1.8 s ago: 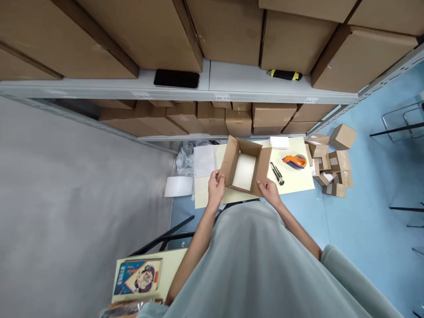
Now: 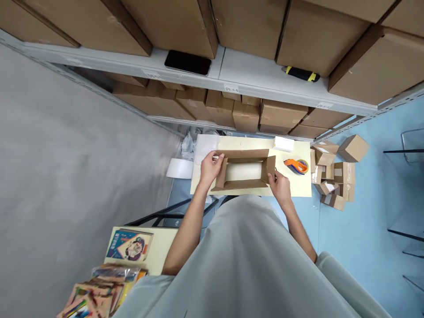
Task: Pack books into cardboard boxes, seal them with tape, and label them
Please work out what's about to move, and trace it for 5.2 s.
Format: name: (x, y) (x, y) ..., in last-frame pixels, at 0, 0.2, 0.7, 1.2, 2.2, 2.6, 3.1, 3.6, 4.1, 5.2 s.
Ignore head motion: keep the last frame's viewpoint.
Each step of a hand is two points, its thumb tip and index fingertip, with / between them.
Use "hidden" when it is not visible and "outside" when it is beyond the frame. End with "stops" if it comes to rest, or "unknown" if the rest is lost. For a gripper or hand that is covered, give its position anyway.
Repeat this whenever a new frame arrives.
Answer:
brown cardboard box: (244, 170) (244, 170) (242, 173) (242, 170) (243, 172) (243, 173) (244, 179) (244, 174) stops
orange and blue tape dispenser: (296, 166) (296, 166) (296, 166) (296, 166) (296, 166) (296, 166) (296, 166) (296, 166) (296, 166) (282, 156)
left hand: (223, 156)/(219, 157) (222, 169)/(216, 160) (231, 195)/(228, 182) (224, 183)/(225, 174) (230, 176)/(225, 163) (228, 173)/(224, 168) (229, 176)/(225, 173) (231, 172)/(228, 167) stops
right hand: (270, 174)/(270, 181) (268, 175)/(269, 176) (255, 192)/(256, 180) (261, 178)/(262, 175) (262, 172)/(265, 163) (259, 171)/(265, 165) (263, 177)/(266, 173) (263, 171)/(264, 165) (275, 168)/(276, 163) (278, 161)/(283, 162)

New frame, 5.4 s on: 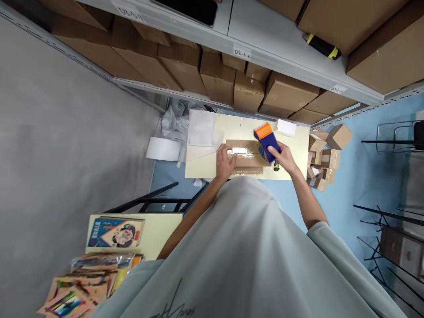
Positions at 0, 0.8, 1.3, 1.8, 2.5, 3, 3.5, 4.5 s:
orange and blue tape dispenser: (267, 142) (250, 154) (253, 154) (258, 159) (278, 166) (279, 172) (269, 176) (245, 179)
left hand: (235, 154)/(231, 149) (234, 144)/(238, 146) (241, 145)/(239, 148) (249, 151)/(244, 153) (272, 175)/(271, 169) (270, 181)/(269, 182) (255, 184)/(255, 177) (223, 182)/(225, 184)
right hand: (268, 147)/(268, 149) (252, 159)/(253, 159) (254, 160)/(254, 159) (258, 166)/(259, 164) (268, 179)/(272, 169) (271, 187)/(274, 174) (266, 191)/(267, 177) (248, 197)/(251, 181)

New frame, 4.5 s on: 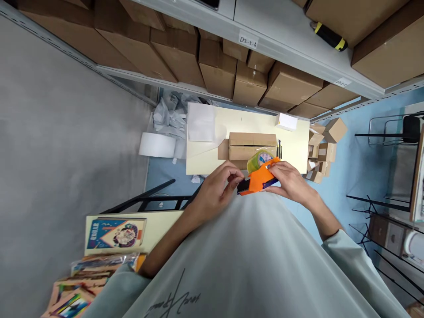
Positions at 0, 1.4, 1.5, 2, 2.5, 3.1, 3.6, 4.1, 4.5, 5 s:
orange and blue tape dispenser: (260, 173) (289, 185) (292, 189) (294, 171) (258, 147) (257, 146) (258, 145) (259, 146) (264, 143) (301, 146)
left hand: (240, 176)/(239, 179) (250, 209)/(255, 210) (249, 216)/(257, 217) (230, 180)/(228, 184) (222, 148)/(219, 148) (230, 147)/(227, 150) (235, 145)/(230, 149) (254, 163)/(241, 138) (252, 152)/(240, 134) (251, 154)/(235, 135)
right hand: (261, 190)/(263, 175) (298, 186)/(292, 192) (303, 186)/(297, 193) (292, 185)/(298, 176) (257, 154)/(270, 151) (253, 152)/(263, 148) (253, 150)/(263, 147) (251, 152)/(261, 146) (255, 152)/(261, 145) (296, 150)/(302, 151)

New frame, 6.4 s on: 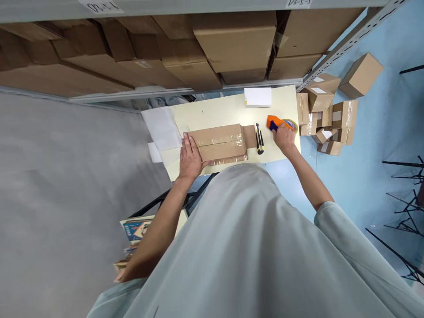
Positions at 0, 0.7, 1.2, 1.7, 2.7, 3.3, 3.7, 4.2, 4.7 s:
brown cardboard box: (217, 146) (210, 147) (210, 147) (207, 145) (212, 145) stops
left hand: (220, 159)/(191, 136) (220, 159)/(214, 138) (196, 149)/(185, 135) (189, 145)/(188, 133) (155, 175)/(160, 172) (158, 173)/(163, 171) (159, 173)/(164, 169) (161, 173)/(166, 170) (163, 173)/(168, 171)
right hand: (276, 131)/(284, 125) (216, 156)/(216, 138) (230, 139)/(245, 127) (229, 137)/(237, 126) stops

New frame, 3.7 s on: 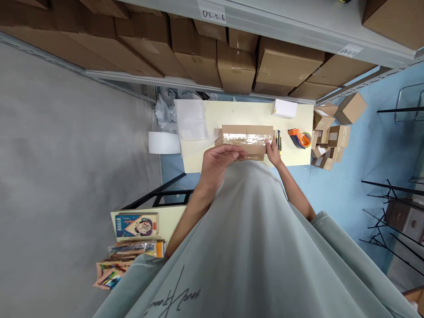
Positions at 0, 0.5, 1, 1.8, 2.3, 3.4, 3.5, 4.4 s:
left hand: (239, 153)/(239, 151) (237, 154)/(238, 152) (238, 154)/(239, 153) (237, 155)/(238, 154) (228, 151)/(222, 145) (222, 137)/(219, 132) (219, 135)/(216, 132) (231, 151)/(232, 136)

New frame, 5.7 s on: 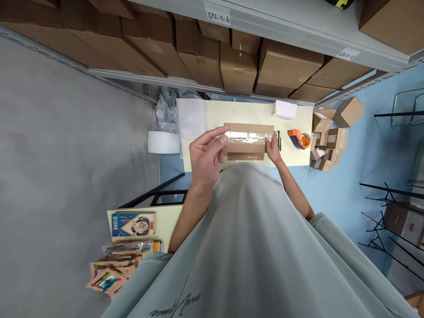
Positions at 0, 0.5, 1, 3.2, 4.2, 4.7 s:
left hand: (224, 137)/(229, 127) (219, 143)/(224, 125) (235, 141)/(226, 133) (223, 133)/(226, 135) (242, 156)/(220, 133) (243, 154)/(222, 132)
right hand: (267, 136)/(270, 126) (267, 136)/(271, 126) (268, 134)/(268, 127) (277, 133)/(273, 138) (272, 124)/(271, 126) unknown

